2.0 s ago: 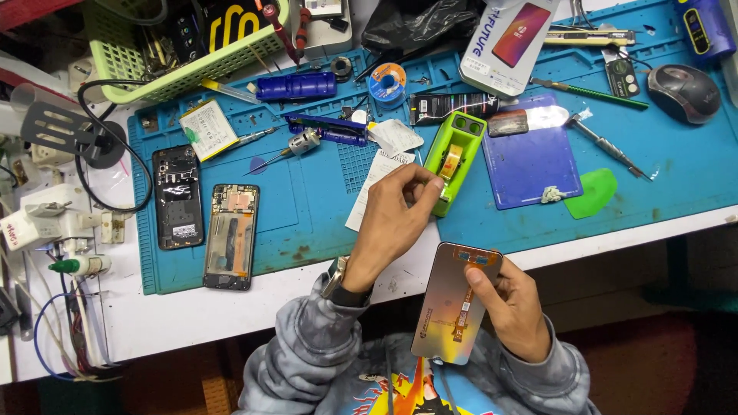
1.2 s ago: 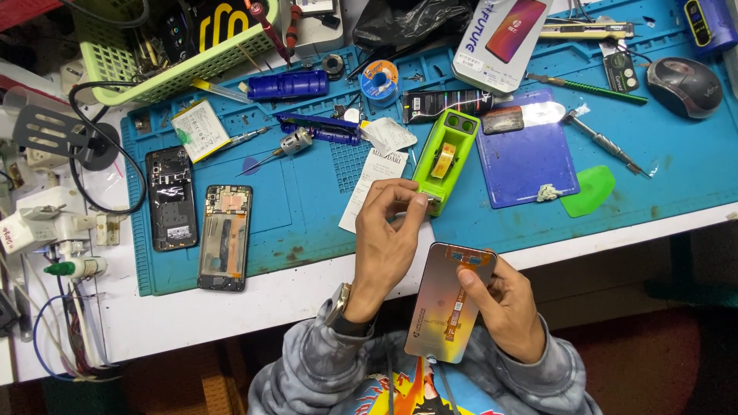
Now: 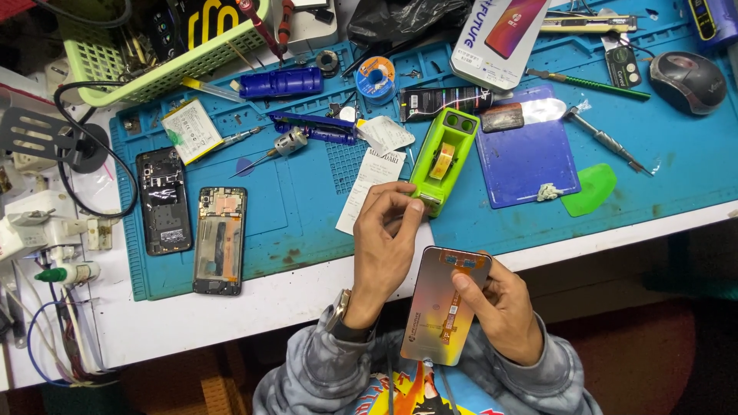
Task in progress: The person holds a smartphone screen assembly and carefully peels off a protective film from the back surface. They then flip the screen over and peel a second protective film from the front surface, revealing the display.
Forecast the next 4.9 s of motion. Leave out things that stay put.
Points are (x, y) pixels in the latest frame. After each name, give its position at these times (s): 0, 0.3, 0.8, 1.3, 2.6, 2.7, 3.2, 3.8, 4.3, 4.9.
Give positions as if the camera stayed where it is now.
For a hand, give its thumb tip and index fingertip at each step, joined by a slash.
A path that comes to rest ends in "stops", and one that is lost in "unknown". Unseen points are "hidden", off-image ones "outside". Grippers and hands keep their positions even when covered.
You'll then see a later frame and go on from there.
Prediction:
smartphone screen assembly with orange flex cable: (445, 307) (443, 308) (432, 312) (398, 315) (365, 327) stops
left hand: (419, 201)/(420, 211) (420, 201)/(423, 208) (404, 202)/(407, 205) (334, 253)/(341, 217) (346, 281)/(349, 260) (345, 280)/(348, 259) (347, 280)/(350, 259) (351, 280)/(346, 259) (355, 283)/(342, 255) (356, 283)/(332, 254)
right hand: (459, 281)/(452, 270) (456, 284)/(448, 272) (443, 287)/(433, 274) (403, 288)/(394, 278) (375, 302)/(376, 295) stops

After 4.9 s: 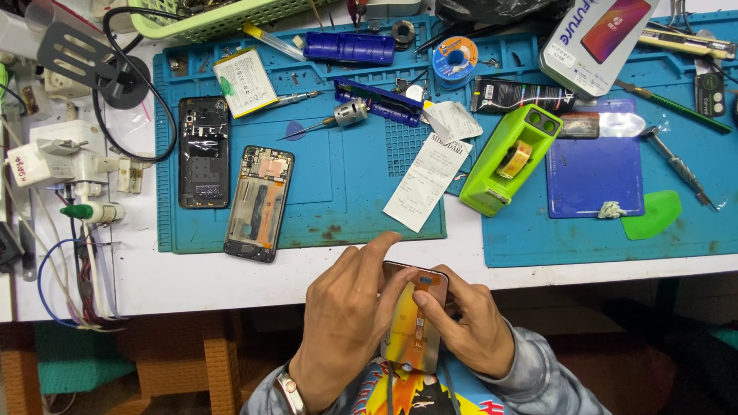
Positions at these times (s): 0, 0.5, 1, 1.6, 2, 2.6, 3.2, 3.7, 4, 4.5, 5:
smartphone screen assembly with orange flex cable: (415, 319) (417, 326) (415, 327) (418, 327) (417, 327) (415, 326) (413, 323) (415, 322) (412, 323) (426, 314) (479, 307)
left hand: (414, 271)/(395, 237) (370, 256)/(387, 252) (423, 277)/(406, 282) (407, 270)/(415, 277) (400, 271)/(416, 272) (409, 273)/(412, 277) (419, 271)/(411, 276) (412, 267)/(404, 275) (401, 266)/(404, 273) (423, 256)/(422, 263) (493, 180)/(492, 182)
right hand: (418, 295)/(417, 287) (424, 298)/(415, 290) (424, 298)/(423, 299) (427, 298)/(416, 288) (426, 297)/(415, 285) (423, 297)/(414, 289) (419, 296)/(420, 295) (422, 293)/(414, 280) (421, 294)/(407, 273) (437, 286)/(421, 260) (498, 287)/(486, 265)

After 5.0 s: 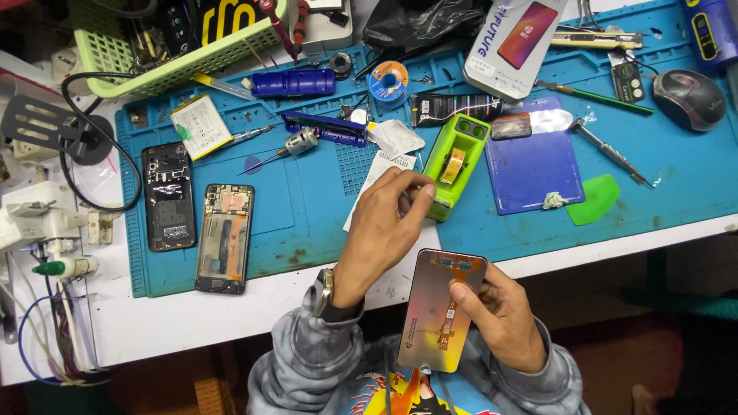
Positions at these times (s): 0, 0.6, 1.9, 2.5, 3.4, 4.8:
smartphone screen assembly with orange flex cable: (442, 310) (447, 305) (445, 309) (443, 296) (364, 282) (409, 235)
left hand: (430, 189)/(433, 190) (437, 185)/(436, 197) (433, 204)/(433, 208) (400, 225)/(408, 202) (345, 236)/(313, 175) (335, 279)/(337, 275)
right hand: (456, 289)/(445, 269) (462, 285)/(452, 267) (461, 290)/(450, 268) (462, 277)/(455, 252) (378, 324)/(376, 278) (400, 293)/(410, 227)

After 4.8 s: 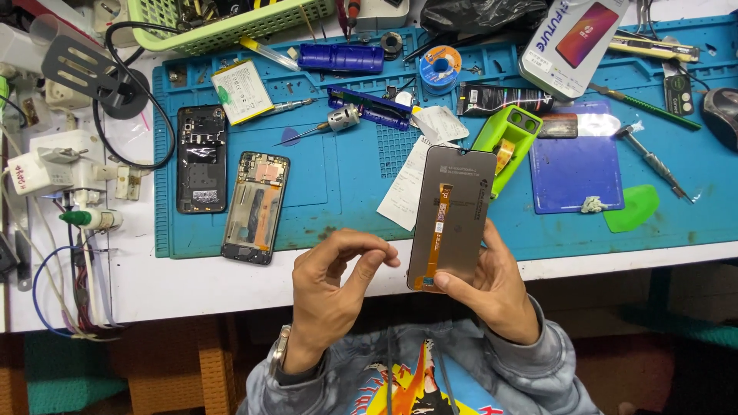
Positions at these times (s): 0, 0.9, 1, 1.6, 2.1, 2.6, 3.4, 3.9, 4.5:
left hand: (384, 252)/(387, 249) (405, 274)/(421, 235) (408, 275)/(421, 234) (411, 273)/(429, 237) (411, 277)/(431, 239) (414, 275)/(431, 234) (413, 272)/(431, 234) (418, 271)/(432, 233) (421, 272)/(430, 229)

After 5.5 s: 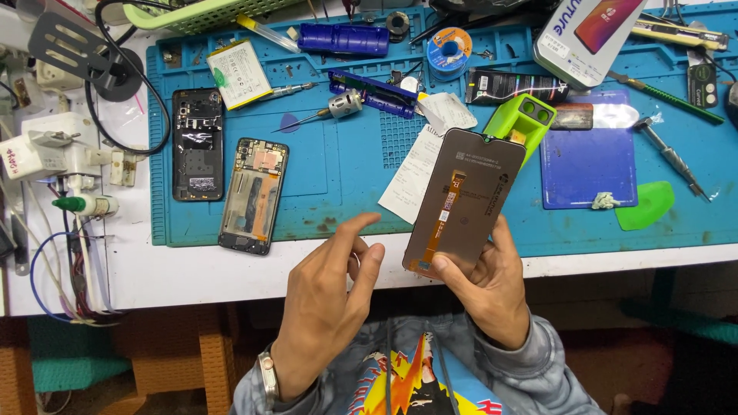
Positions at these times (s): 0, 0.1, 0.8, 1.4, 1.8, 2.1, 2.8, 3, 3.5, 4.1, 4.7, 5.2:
smartphone screen assembly with orange flex cable: (464, 206) (463, 206) (472, 203) (471, 203) (472, 203) (471, 204) (471, 203) (473, 204) (485, 204) (482, 205) (433, 202) (429, 201)
left hand: (377, 249)/(376, 218) (380, 251)/(389, 232) (437, 267)/(422, 248) (427, 259)/(429, 265) (407, 249)/(415, 283) (416, 262)/(421, 262) (425, 260)/(423, 270) (417, 255)/(419, 274) (437, 264)/(434, 259) (420, 255)/(427, 248) (394, 248)/(406, 249) (402, 259)/(398, 238)
right hand: (437, 260)/(460, 210) (438, 260)/(461, 209) (441, 257)/(467, 210) (440, 259)/(465, 208) (442, 256)/(469, 202) (447, 252)/(469, 205) (450, 253)/(469, 202) (435, 271)/(469, 204) (444, 268)/(480, 203) (446, 263)/(474, 206) (431, 258)/(435, 199) (424, 257)/(430, 199)

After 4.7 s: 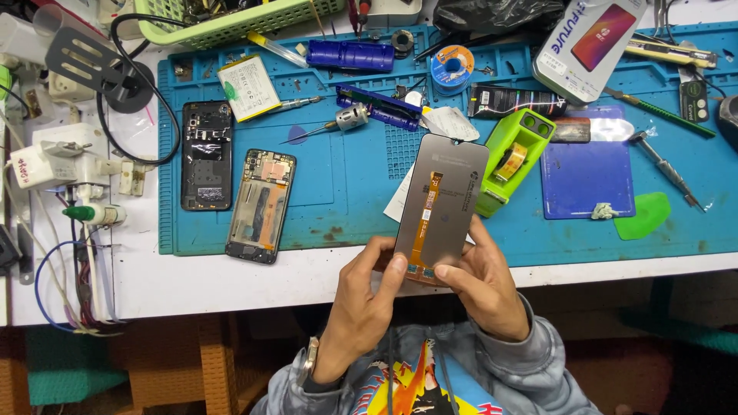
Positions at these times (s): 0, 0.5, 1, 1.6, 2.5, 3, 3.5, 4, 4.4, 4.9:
smartphone screen assembly with orange flex cable: (439, 211) (435, 210) (521, 209) (581, 208) (581, 201) stops
left hand: (402, 255)/(412, 256) (410, 266)/(405, 246) (443, 223)/(447, 214) (495, 178)/(498, 181) (499, 182)/(495, 186) (495, 191)/(489, 194) (488, 188)/(487, 197) (490, 198)/(488, 202) (491, 191)/(489, 211) (491, 196)/(495, 207)
right hand: (437, 265)/(440, 208) (431, 265)/(436, 208) (480, 271)/(517, 208) (529, 263)/(576, 206) (530, 257)/(572, 200) (530, 256)/(571, 199) stops

